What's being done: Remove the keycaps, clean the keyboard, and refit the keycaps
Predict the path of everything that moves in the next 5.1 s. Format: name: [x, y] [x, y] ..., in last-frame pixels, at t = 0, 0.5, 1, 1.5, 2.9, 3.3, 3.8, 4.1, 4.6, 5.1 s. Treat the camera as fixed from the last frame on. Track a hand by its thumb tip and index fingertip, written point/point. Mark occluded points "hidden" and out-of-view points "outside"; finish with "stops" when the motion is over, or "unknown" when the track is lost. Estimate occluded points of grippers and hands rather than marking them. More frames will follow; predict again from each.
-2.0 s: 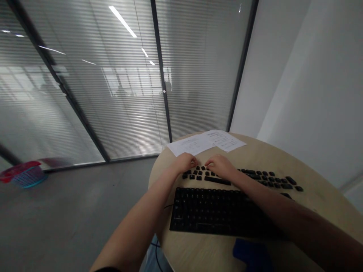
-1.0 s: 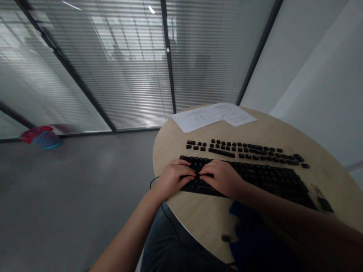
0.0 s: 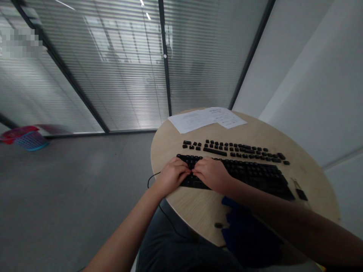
small black keycap: [207, 141] [207, 141] [208, 136] [207, 136] [200, 169] [200, 171] [198, 171] [200, 167] hidden hidden
small black keycap: [212, 142] [212, 142] [215, 137] [212, 138] [204, 171] [204, 171] [204, 171] [204, 168] hidden hidden
left hand: [190, 173]/[191, 175] [186, 168]/[189, 166] [206, 139]/[208, 138] [204, 138]/[206, 138] [200, 173]/[201, 174] [199, 172]/[199, 175] [194, 173]/[201, 171] [193, 172]/[201, 169] [215, 139]/[216, 139] [214, 138]/[216, 139]
right hand: [194, 173]/[195, 175] [196, 175]/[194, 175] [216, 139]/[214, 139] [214, 139]/[212, 139] [206, 173]/[206, 175] [206, 173]/[205, 173] [207, 173]/[204, 174] [209, 172]/[206, 171] [224, 141]/[222, 141] [225, 141]/[223, 142]

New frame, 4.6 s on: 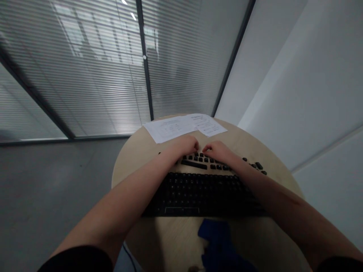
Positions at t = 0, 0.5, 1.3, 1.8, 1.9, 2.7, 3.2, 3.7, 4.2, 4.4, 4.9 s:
small black keycap: [197, 150] [198, 150] [188, 195] [188, 194] [186, 194] hidden hidden hidden hidden hidden hidden
small black keycap: [203, 151] [203, 153] [192, 194] [192, 193] [191, 193] hidden hidden hidden hidden hidden hidden
small black keycap: [207, 156] [207, 156] [207, 156] [207, 156] [207, 156] [209, 150] [207, 151] [200, 193] [199, 193] [200, 194] hidden
small black keycap: [212, 156] [212, 156] [212, 156] [212, 156] [212, 156] [214, 150] [213, 154] [203, 193] [202, 194] [203, 194] hidden
left hand: [195, 151]/[197, 151] [194, 151]/[196, 151] [183, 197]/[187, 197] [186, 196]/[187, 199] [186, 197]/[186, 199] [206, 151]/[208, 152] [206, 154]/[208, 154] [198, 194]/[199, 195] stops
right hand: [205, 153]/[203, 153] [206, 154]/[203, 154] [194, 197]/[191, 198] [194, 196]/[193, 199] [194, 196]/[193, 199] [216, 151]/[214, 151] [216, 157]/[213, 156] [205, 195]/[202, 195] [204, 195]/[206, 199] [207, 199]/[204, 198] [228, 185]/[221, 184]

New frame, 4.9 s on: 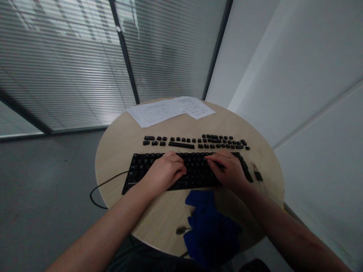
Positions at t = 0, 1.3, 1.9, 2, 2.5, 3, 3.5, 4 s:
small black keycap: [204, 136] [204, 136] [205, 132] [205, 133] [195, 154] [197, 169] stops
small black keycap: [208, 136] [208, 136] [208, 133] [207, 134] [203, 162] [200, 169] [199, 169] hidden
left hand: [185, 172]/[186, 173] [188, 159]/[188, 161] [203, 134]/[204, 134] [203, 135]/[204, 136] [192, 155]/[195, 156] [193, 171]/[195, 174] [195, 171]/[197, 173] [195, 170]/[197, 171]
right hand: [211, 160]/[205, 160] [215, 146]/[211, 146] [210, 135]/[208, 135] [209, 136]/[206, 136] [207, 162]/[203, 160] [202, 171]/[199, 173] [202, 171]/[199, 174] [211, 162]/[205, 161]

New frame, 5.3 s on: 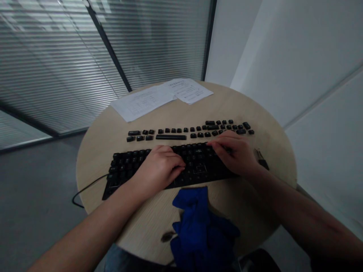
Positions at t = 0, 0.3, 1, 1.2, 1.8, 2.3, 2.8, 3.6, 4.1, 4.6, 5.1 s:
left hand: [184, 168]/[185, 169] [183, 167]/[184, 167] [185, 166]/[185, 168] [185, 165]/[185, 167] [183, 168]/[183, 168] [186, 169]/[197, 168] [188, 168]/[199, 168] [190, 163]/[199, 170] [190, 161]/[199, 166] [192, 162]/[200, 163] [193, 165]/[193, 168]
right hand: [213, 144]/[209, 149] [212, 147]/[207, 152] [214, 144]/[211, 152] [214, 144]/[210, 151] [212, 162]/[210, 166] [208, 165]/[206, 168] [209, 163]/[206, 167] [212, 166]/[205, 171] [211, 169]/[210, 171] [207, 165]/[207, 167] [220, 130]/[223, 138]

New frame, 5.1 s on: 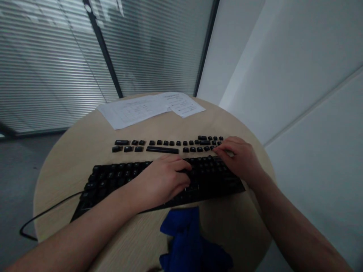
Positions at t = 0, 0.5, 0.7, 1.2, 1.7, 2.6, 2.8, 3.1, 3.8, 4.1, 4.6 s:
wide black keycap: [202, 138] [202, 137] [201, 133] [196, 176] [197, 176] [194, 179] [194, 179] hidden hidden hidden hidden
left hand: [188, 183]/[188, 186] [180, 162]/[182, 163] [176, 159]/[177, 160] [177, 159]/[174, 161] [176, 158]/[173, 161] [175, 158]/[172, 160] [175, 158]/[173, 160] [175, 159]/[172, 162] [182, 189]/[189, 184] [189, 182]/[191, 178] [195, 187]/[198, 177]
right hand: [216, 147]/[218, 156] [204, 138]/[203, 137] [204, 137]/[201, 136] [200, 180]/[194, 184] [200, 180]/[195, 183] [196, 182]/[194, 186] [196, 183]/[196, 186] [214, 171]/[201, 168] [210, 183]/[196, 181] [215, 176]/[200, 172] [226, 135]/[220, 133]

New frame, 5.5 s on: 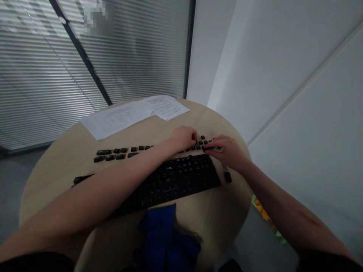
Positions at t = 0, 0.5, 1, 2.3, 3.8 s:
small black keycap: [196, 140] [200, 172] [201, 172] [200, 170] hidden
small black keycap: [205, 149] [203, 171] [205, 171] [204, 169] hidden
small black keycap: [202, 138] [202, 138] [202, 138] [202, 138] [210, 169]
left hand: [194, 143]/[195, 142] [197, 174]/[199, 174] [198, 175]/[199, 176] [201, 178]/[198, 177] [75, 163]/[75, 141]
right hand: [206, 151]/[204, 148] [204, 175]/[202, 176] [205, 174]/[203, 175] [208, 173]/[204, 173] [213, 171]/[208, 171]

